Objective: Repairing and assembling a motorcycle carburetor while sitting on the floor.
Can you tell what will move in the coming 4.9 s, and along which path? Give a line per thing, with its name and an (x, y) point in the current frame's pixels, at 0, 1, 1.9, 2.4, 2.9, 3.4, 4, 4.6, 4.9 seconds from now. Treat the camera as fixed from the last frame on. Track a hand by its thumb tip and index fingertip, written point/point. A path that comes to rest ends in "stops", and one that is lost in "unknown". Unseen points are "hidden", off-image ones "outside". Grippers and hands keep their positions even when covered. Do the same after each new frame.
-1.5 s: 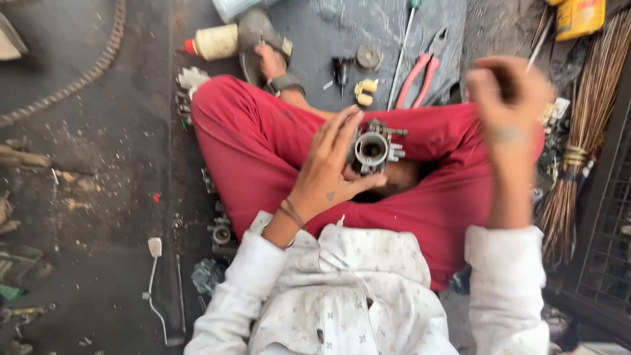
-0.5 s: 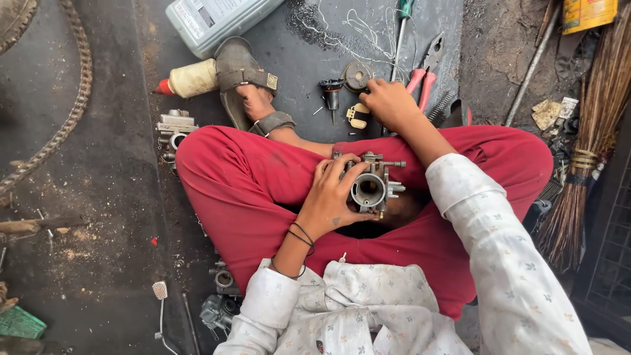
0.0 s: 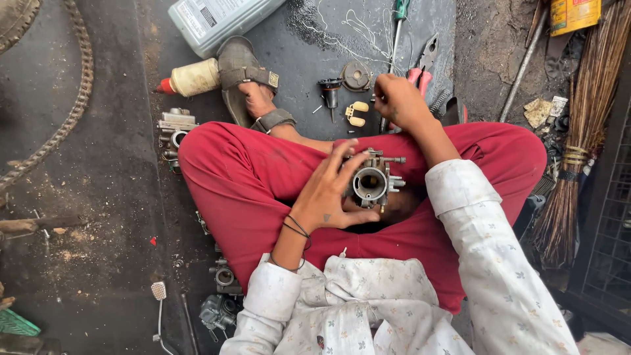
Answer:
metal carburetor body: (372, 182) (366, 176) (366, 176) (366, 176) (366, 176) (366, 176) (342, 178) (363, 174) (363, 183)
cream plastic float: (356, 113) (362, 114) (420, 203) (411, 233) (392, 203) (391, 225) (396, 220) (424, 217) (396, 201)
left hand: (375, 216)/(365, 153) (337, 115)/(340, 112) (418, 230)/(418, 217) (409, 256)/(404, 251) (370, 203)/(376, 196) (354, 222)/(365, 213) (355, 208)/(340, 167) (372, 195)/(346, 156) (370, 207)/(354, 166)
right hand: (379, 102)/(380, 94) (359, 120)/(367, 93) (437, 229)/(404, 170) (426, 272)/(409, 203) (385, 245)/(410, 204) (380, 261)/(386, 213) (383, 250)/(394, 203) (416, 247)/(440, 205) (395, 231)/(412, 189)

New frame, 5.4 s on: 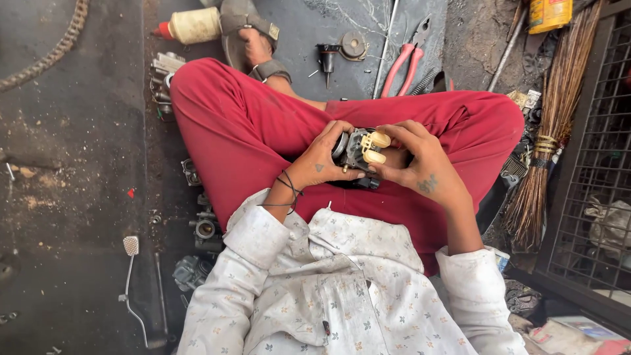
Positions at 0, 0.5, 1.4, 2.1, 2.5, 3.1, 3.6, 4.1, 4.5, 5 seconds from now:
metal carburetor body: (355, 151) (355, 153) (355, 153) (356, 155) (356, 153) (363, 153) (367, 139) stops
cream plastic float: (375, 147) (371, 148) (371, 150) (372, 154) (370, 149) (374, 143) (372, 129) stops
thin metal float pin: (314, 73) (314, 73) (314, 73) (314, 73) (314, 73) (314, 73) hidden hidden hidden (378, 110)
left hand: (361, 176)/(355, 130) (362, 178)/(355, 131) (363, 180)/(355, 134) (364, 180)/(357, 134) (363, 179)/(358, 131) (380, 159)/(367, 127) (371, 139)/(364, 118) (371, 136)/(363, 117) (372, 127)/(363, 117) (372, 130)/(362, 118)
right hand: (374, 172)/(378, 130) (369, 171)/(374, 131) (370, 171)/(369, 130) (370, 173)/(367, 134) (370, 171)/(373, 134) (393, 112)/(394, 93) (310, 74)/(308, 70) (308, 78)/(299, 68) (311, 82)/(299, 64) (385, 111)/(379, 107)

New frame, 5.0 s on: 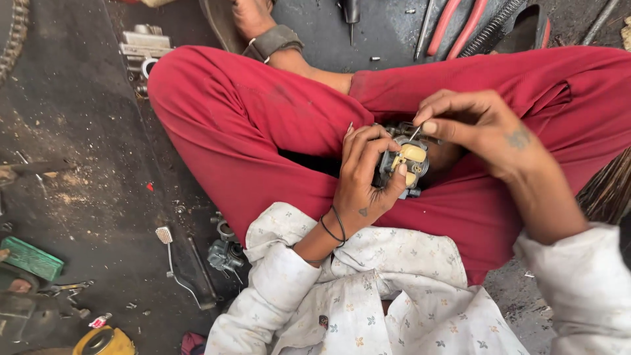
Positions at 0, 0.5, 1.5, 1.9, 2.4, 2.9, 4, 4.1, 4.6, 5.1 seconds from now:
thin metal float pin: (415, 132) (403, 153) (403, 154) (403, 155) (405, 155) (405, 154) hidden hidden hidden hidden
left hand: (404, 165)/(392, 146) (404, 174)/(393, 153) (407, 176)/(394, 154) (409, 179)/(395, 153) (397, 182)/(397, 156) (392, 184)/(396, 153) (392, 187)/(394, 155) (392, 187)/(393, 155) (390, 187)/(391, 158) (392, 187)/(392, 165)
right hand: (424, 132)/(417, 124) (417, 148)/(409, 142) (416, 147)/(408, 133) (411, 148)/(406, 137) (419, 149)/(409, 140) (414, 150)/(416, 139) (428, 173)/(414, 164) (425, 174)/(414, 163) (405, 192)/(414, 159) (415, 189)/(412, 167)

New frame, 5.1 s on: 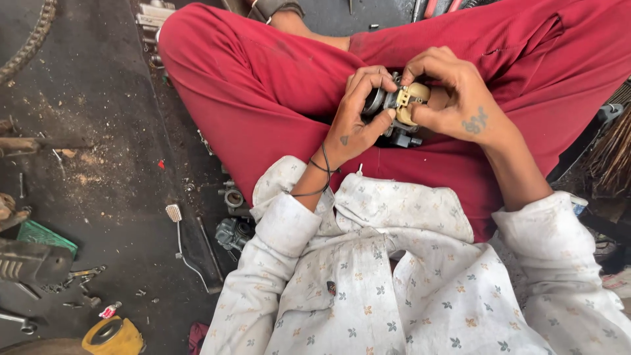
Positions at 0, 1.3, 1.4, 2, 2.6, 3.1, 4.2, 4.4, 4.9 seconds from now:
cream plastic float: (412, 103) (417, 86) (424, 75) stops
left hand: (393, 113)/(391, 88) (400, 86)/(394, 39) (397, 75)/(389, 38) outside outside outside outside outside outside
right hand: (415, 108)/(411, 84) outside outside outside outside outside outside outside outside

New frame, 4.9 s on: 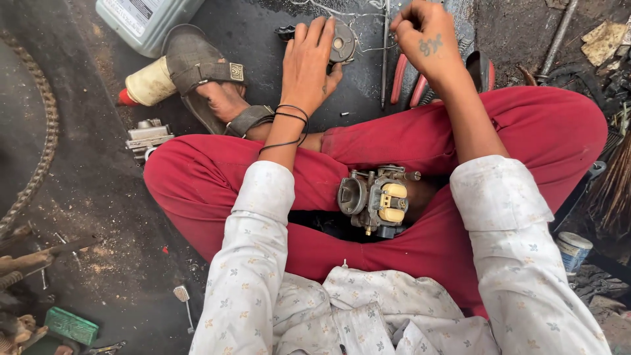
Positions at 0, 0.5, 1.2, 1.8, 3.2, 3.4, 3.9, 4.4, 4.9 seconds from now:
round metal carburetor cap: (339, 42) (306, 46) (391, 215) (385, 188) (280, 47) stops
silver carburetor float bowl: hidden hidden hidden hidden hidden hidden (200, 243) (201, 249) (171, 312)
left hand: (333, 69)/(331, 21) (317, 71)/(292, 31) (406, 255)/(400, 215) (412, 223)/(385, 203) (314, 89)/(306, 75) (285, 96)/(278, 86) (232, 295)/(219, 293) (220, 244)/(176, 249) (205, 296)/(139, 293)
right hand: (404, 23)/(397, 26) (399, 40)/(389, 35) (417, 26)/(411, 35) (465, 185)/(453, 180) (430, 137)/(422, 136) (433, 141)/(425, 142) (437, 57)/(431, 57) (368, 61)/(367, 60) (364, 68)/(358, 63)

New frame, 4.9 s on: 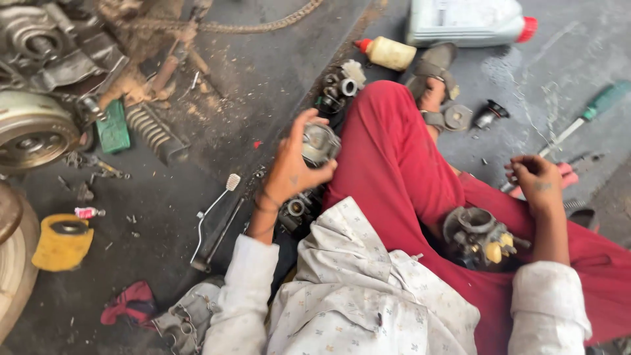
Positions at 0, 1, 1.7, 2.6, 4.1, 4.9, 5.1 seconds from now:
metal carburetor body: (477, 237) (477, 237) (477, 237) (487, 232) (489, 242) (463, 222) (466, 231)
silver carburetor float bowl: (318, 144) (504, 216) (540, 233) (549, 268) (582, 280) (519, 248) (510, 255)
left hand: (334, 163)/(312, 112) (487, 198)/(524, 209) (534, 244)/(546, 207) (527, 276)/(567, 250) (518, 289)/(575, 249) (482, 254)/(513, 217) (475, 256)/(506, 220)
right hand: (515, 163)/(511, 158) (555, 293)/(559, 286) (557, 282)/(562, 276) (567, 284)/(566, 278) (582, 289)/(586, 289) (518, 263)/(539, 265) (508, 267)/(525, 270)

